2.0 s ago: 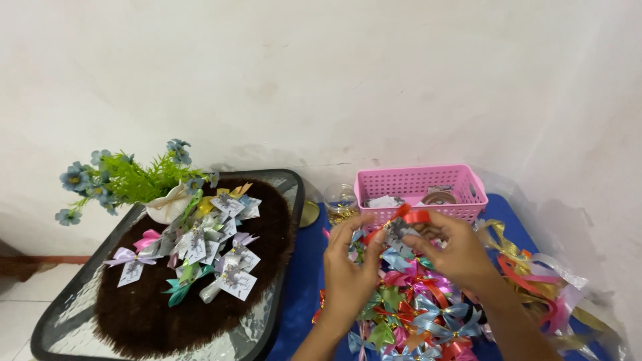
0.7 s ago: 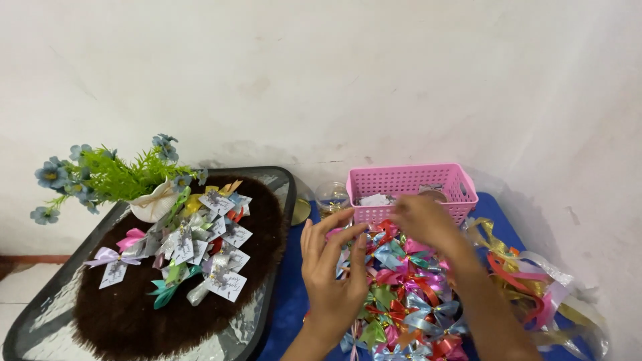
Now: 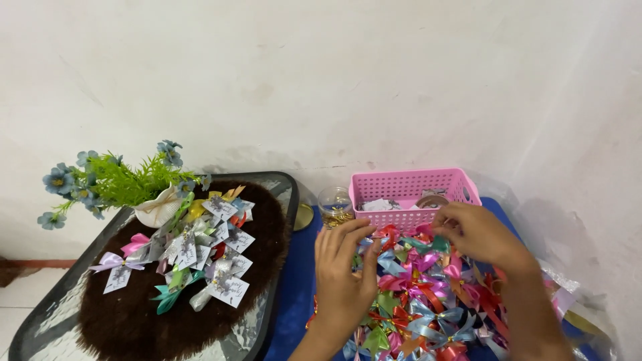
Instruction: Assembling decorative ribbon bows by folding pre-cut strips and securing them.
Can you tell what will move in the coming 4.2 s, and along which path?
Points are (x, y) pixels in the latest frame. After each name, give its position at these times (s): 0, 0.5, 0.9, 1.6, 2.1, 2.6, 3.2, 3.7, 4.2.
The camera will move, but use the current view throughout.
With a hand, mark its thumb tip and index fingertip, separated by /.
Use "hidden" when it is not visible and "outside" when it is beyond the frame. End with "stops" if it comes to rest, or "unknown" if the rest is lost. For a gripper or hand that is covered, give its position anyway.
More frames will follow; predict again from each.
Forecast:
pink ribbon bow: (427, 232) (419, 259) (423, 273) (431, 292) (415, 247) (406, 253) (399, 246) (400, 244) (401, 237)
left hand: (378, 244)/(376, 232) (422, 276)/(424, 266) (424, 287)/(422, 254) (404, 282)/(424, 286) (419, 267)/(401, 256) (398, 258)/(392, 265) (386, 249)/(382, 257) (392, 252)/(386, 258) (388, 245)/(390, 246)
right hand: (432, 231)/(435, 236) (451, 250)/(446, 237) (438, 271)/(432, 265) (431, 286)/(428, 293) (423, 254)/(425, 245) (417, 253)/(419, 267) (404, 249)/(407, 253) (414, 252)/(415, 258) (406, 242)/(406, 242)

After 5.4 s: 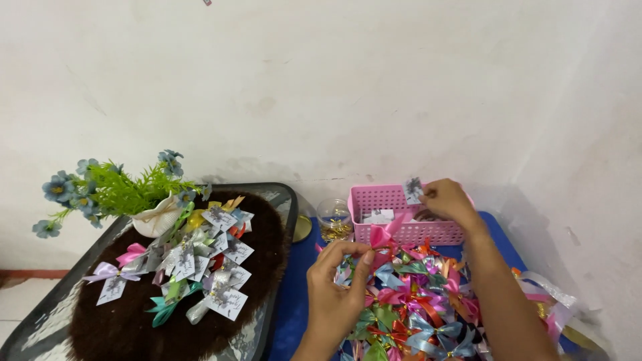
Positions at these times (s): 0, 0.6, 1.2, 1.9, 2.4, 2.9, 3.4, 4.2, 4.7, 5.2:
pink ribbon bow: (383, 242) (383, 246) (398, 275) (414, 271) (408, 262) (402, 280) (406, 283) (404, 270) (404, 263) (397, 257)
printed paper tag: (413, 191) (427, 261) (425, 296) (436, 282) (428, 274) (417, 300) (422, 294) (423, 284) (415, 280) (407, 282)
left hand: (370, 253)/(371, 256) (372, 257)/(375, 260) (387, 282)/(388, 285) (403, 284)/(405, 287) (399, 281)/(400, 281) (405, 285)/(406, 285) (410, 283)/(406, 285) (406, 275)/(406, 267) (404, 271)/(399, 269) (391, 262)/(389, 268)
right hand: (420, 197)/(428, 206) (437, 274)/(432, 245) (438, 288)/(436, 292) (424, 285)/(441, 290) (414, 284)/(428, 244) (406, 271)/(406, 281) (409, 264)/(416, 270) (412, 255)/(416, 261) (425, 252)/(410, 239) (418, 258)/(419, 249)

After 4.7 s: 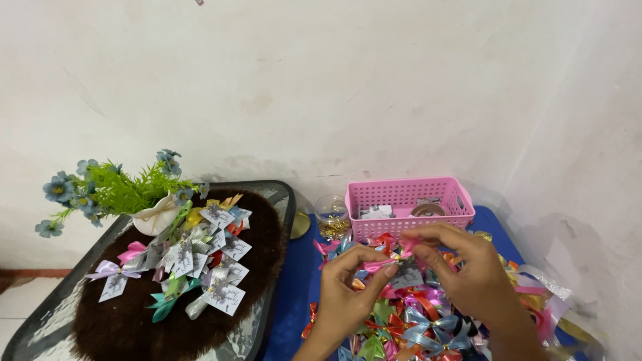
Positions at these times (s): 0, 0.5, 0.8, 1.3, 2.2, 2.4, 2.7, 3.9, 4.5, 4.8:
pink ribbon bow: (395, 258) (389, 252) (390, 258) (396, 267) (392, 266) (388, 260) (382, 239) (185, 240) stops
printed paper tag: (406, 275) (398, 276) (399, 276) (409, 276) (405, 275) (396, 266) (386, 258) (192, 242) stops
left hand: (395, 266)/(390, 263) (383, 257)/(381, 263) (390, 260)/(388, 264) (403, 272)/(401, 271) (399, 267)/(398, 266) (393, 260)/(391, 263) (374, 244)/(373, 245) (306, 228)/(313, 219) (307, 230)/(311, 222) (318, 228)/(324, 225)
right hand: (416, 247)/(402, 234) (410, 253)/(410, 244) (413, 265)/(403, 240) (406, 260)/(407, 264) (416, 255)/(410, 263) (420, 256)/(404, 261) (401, 245)/(401, 198) (219, 247)/(214, 253) (404, 206)/(394, 194) (426, 256)/(423, 253)

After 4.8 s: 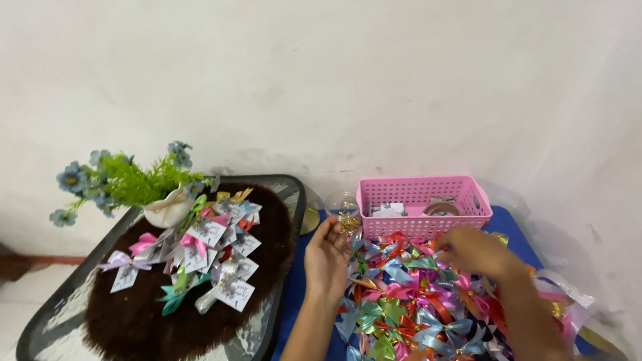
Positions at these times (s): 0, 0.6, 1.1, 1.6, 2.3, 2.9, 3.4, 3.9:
teal ribbon bow: (426, 264) (426, 264) (430, 231) (425, 276) (404, 271) (420, 308) (414, 288) (408, 267)
left hand: (328, 224)/(335, 221) (343, 227)/(353, 228) (357, 231)/(369, 236) (413, 274)/(401, 268) (402, 271)/(401, 269) (402, 301)/(425, 307) (416, 284)/(399, 294) (402, 270)/(390, 272)
right hand: (437, 257)/(434, 254) (435, 253)/(433, 252) (435, 245)/(422, 235) (439, 302)/(431, 252) (434, 337)/(426, 305) (444, 292)/(438, 295) (422, 299)/(422, 301) (415, 284)/(429, 237)

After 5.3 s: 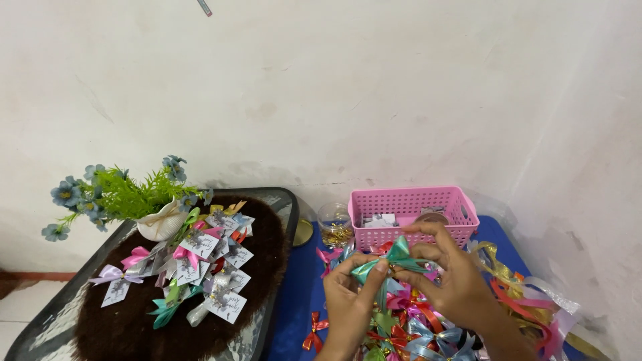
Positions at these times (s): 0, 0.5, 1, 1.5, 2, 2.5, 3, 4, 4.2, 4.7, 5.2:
teal ribbon bow: (389, 261) (398, 265) (376, 250) (370, 249) (357, 240) (369, 258) (367, 254) (369, 257) (365, 253) (369, 253) (383, 260)
printed paper tag: hidden hidden hidden hidden (423, 231) (395, 272) (393, 276) (386, 275) (388, 270) (391, 272) (404, 268)
left hand: (386, 260)/(386, 261) (398, 268)/(397, 267) (370, 253)/(369, 256) (365, 251)/(363, 253) (352, 244)/(353, 243) (365, 258)/(363, 259) (364, 257)/(363, 258) (366, 261)/(364, 259) (361, 260)/(361, 256) (365, 257)/(365, 254) (380, 264)/(380, 258)
right hand: (395, 275)/(401, 233) (403, 265)/(396, 238) (402, 212)/(399, 212) (401, 219)/(410, 220) (427, 229)/(419, 224) (401, 275)/(398, 259) (402, 277)/(400, 264) (388, 275)/(380, 274) (385, 271)/(388, 249) (398, 268)/(392, 261) (411, 272)/(423, 256)

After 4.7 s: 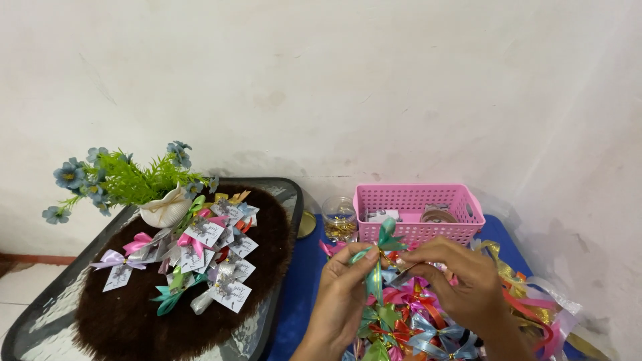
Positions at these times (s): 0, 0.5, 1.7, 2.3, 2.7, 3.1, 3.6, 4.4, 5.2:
teal ribbon bow: (380, 250) (394, 257) (393, 251) (398, 277) (398, 276) (393, 271) (393, 269) (378, 231) (209, 271)
printed paper tag: (403, 270) (414, 265) (405, 271) (421, 297) (420, 297) (414, 289) (413, 291) (389, 253) (226, 272)
left hand: (376, 253)/(376, 250) (392, 261)/(391, 255) (390, 260)/(392, 254) (415, 282)/(414, 272) (411, 277)/(405, 273) (407, 272)/(402, 268) (407, 274)/(404, 269) (372, 241)/(364, 241) (317, 228)/(315, 232)
right hand: (410, 266)/(404, 258) (421, 270)/(435, 255) (416, 267)/(411, 247) (413, 261)/(420, 273) (412, 264)/(412, 266) (427, 266)/(404, 260) (437, 267)/(412, 266) (401, 260)/(407, 219) (242, 277)/(233, 270)

